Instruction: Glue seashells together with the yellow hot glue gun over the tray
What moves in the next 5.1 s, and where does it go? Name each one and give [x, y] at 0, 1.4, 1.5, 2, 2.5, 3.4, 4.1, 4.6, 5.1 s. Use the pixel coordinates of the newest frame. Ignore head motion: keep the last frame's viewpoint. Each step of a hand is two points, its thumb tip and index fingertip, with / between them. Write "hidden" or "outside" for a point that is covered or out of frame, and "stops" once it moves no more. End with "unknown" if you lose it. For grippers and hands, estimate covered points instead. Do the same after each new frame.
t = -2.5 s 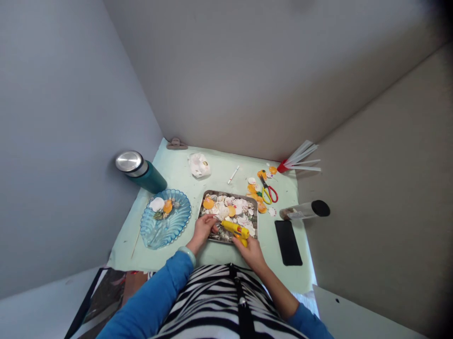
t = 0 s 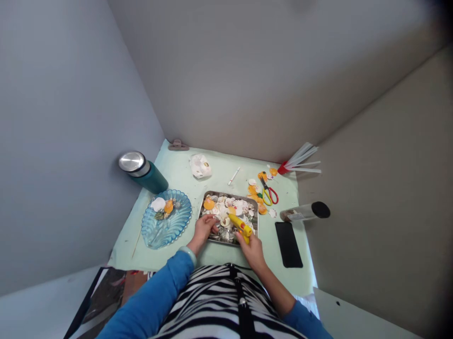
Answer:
yellow hot glue gun: [241, 225] [238, 209] stops
right hand: [238, 233]/[239, 227] [225, 226]/[225, 227] [225, 225]/[225, 227] [224, 225]/[225, 229] [224, 226]/[226, 229] [224, 226]/[225, 230] [225, 225]/[224, 225] stops

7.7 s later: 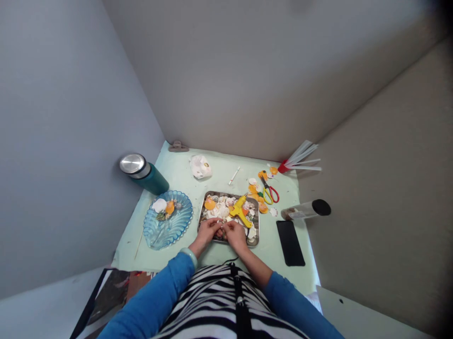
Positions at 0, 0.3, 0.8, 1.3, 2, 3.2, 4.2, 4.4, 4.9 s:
small white seashell piece: [222, 221] [222, 221] [222, 222] [222, 221] [226, 224] [232, 227] [228, 225] stops
left hand: [224, 223]/[224, 221] [224, 222]/[223, 220] [224, 223]/[223, 221] [223, 221]/[223, 219] [227, 225]/[224, 223] [234, 230]/[231, 226] [232, 229]/[229, 223] [230, 226]/[229, 223] [226, 228]/[227, 223]
right hand: [224, 225]/[224, 229] [225, 224]/[224, 228] [225, 224]/[224, 229] [226, 224]/[225, 225] [231, 227]/[228, 228] [236, 231]/[234, 231] [233, 227]/[233, 231] stops

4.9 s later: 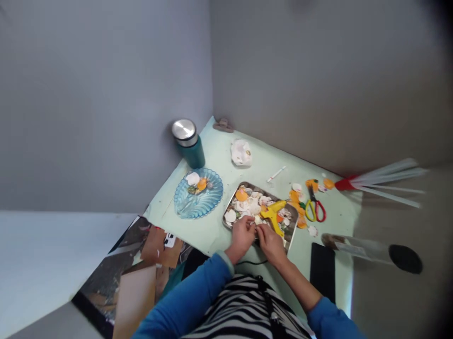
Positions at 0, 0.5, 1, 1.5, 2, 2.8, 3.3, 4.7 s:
small white seashell piece: [255, 224] [255, 222] [255, 223] [260, 219] [264, 218] [260, 221] [264, 215] [264, 216]
left hand: [253, 225]/[255, 221] [251, 225]/[254, 222] [252, 226]/[255, 222] [260, 220]/[259, 219] [265, 219]/[264, 218] [263, 225]/[261, 220] [265, 218]/[265, 214] [263, 218]/[268, 216]
right hand: [259, 228]/[256, 230] [255, 229]/[255, 227] [256, 230]/[254, 230] [264, 224]/[260, 223] [267, 224]/[263, 223] [263, 223]/[263, 223] [265, 217]/[265, 219] [267, 221]/[266, 220]

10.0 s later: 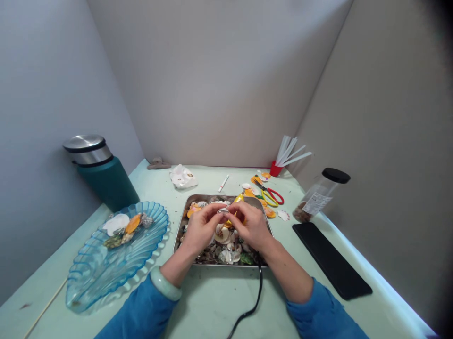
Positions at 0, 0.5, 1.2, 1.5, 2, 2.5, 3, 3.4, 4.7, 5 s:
left hand: [226, 214]/[227, 207] [228, 216]/[229, 208] [225, 214]/[229, 211] [227, 213]/[228, 205] [211, 206]/[218, 204] [211, 207]/[216, 205] [208, 207]/[210, 206] [218, 207]/[222, 207] [229, 217]/[229, 207] [228, 218]/[229, 207]

